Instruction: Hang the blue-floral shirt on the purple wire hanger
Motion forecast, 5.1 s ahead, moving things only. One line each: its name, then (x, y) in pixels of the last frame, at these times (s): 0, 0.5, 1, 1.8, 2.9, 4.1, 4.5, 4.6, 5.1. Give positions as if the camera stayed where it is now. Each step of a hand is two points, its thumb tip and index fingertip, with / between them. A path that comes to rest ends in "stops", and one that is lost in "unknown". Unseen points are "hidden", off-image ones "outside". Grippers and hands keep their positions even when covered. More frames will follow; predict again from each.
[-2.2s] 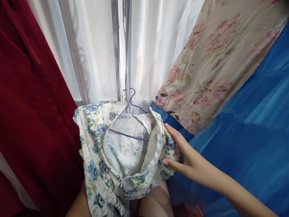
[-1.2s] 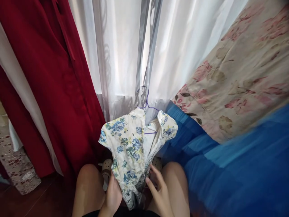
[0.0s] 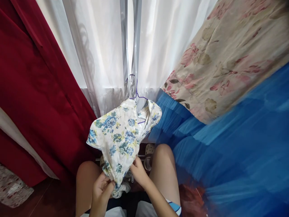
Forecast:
blue-floral white shirt: (123, 140) (138, 132) (132, 131) (137, 131) (150, 136) (149, 175) (150, 175) (147, 170) (126, 136)
left hand: (116, 179)/(115, 170) (101, 167)/(97, 163) (133, 169)/(132, 175) (132, 127)/(132, 116) (131, 133)/(133, 137) unknown
right hand: (126, 161)/(125, 160) (129, 164)/(131, 168) (138, 152)/(137, 159) (143, 112)/(140, 116) (160, 152)/(161, 155) (192, 200)/(172, 186) (172, 163)/(168, 162) (164, 152)/(156, 145) (143, 120)/(143, 125)

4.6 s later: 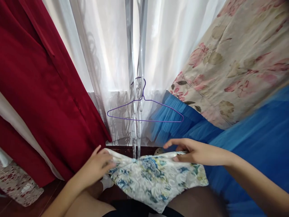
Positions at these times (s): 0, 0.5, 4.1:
blue-floral white shirt: (156, 178) (133, 140) (131, 152)
left hand: (114, 166)/(113, 166) (108, 110)/(112, 110) unknown
right hand: (174, 160)/(165, 151) (149, 124)/(150, 129) (145, 171)/(145, 172)

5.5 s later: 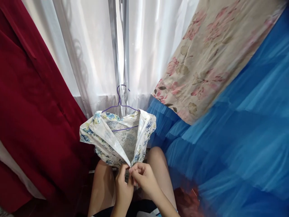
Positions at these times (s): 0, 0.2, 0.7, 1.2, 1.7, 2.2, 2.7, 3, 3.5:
blue-floral white shirt: (120, 139) (120, 141) (118, 140) (121, 143) (129, 149) (134, 172) (146, 178) (142, 146) (123, 150)
left hand: (131, 170)/(132, 171) (130, 173)/(133, 175) (125, 163)/(128, 158) (116, 110)/(117, 111) (104, 134)/(104, 137) (155, 189)/(159, 193) (133, 177)/(135, 171) (132, 162)/(132, 151) (83, 153)/(86, 152)
right hand: (129, 170)/(131, 175) (129, 155)/(130, 161) (125, 119)/(124, 122) (123, 124)/(126, 129) (138, 142)/(141, 147) (140, 158)/(137, 172) (152, 163)/(150, 164) (145, 113)/(148, 113) (134, 110)/(131, 112)

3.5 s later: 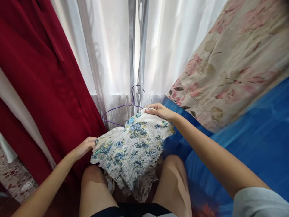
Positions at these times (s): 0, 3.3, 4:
blue-floral white shirt: (133, 151) hidden (130, 142)
right hand: (147, 112)/(144, 113) (166, 149)/(169, 133) (134, 159)/(136, 162)

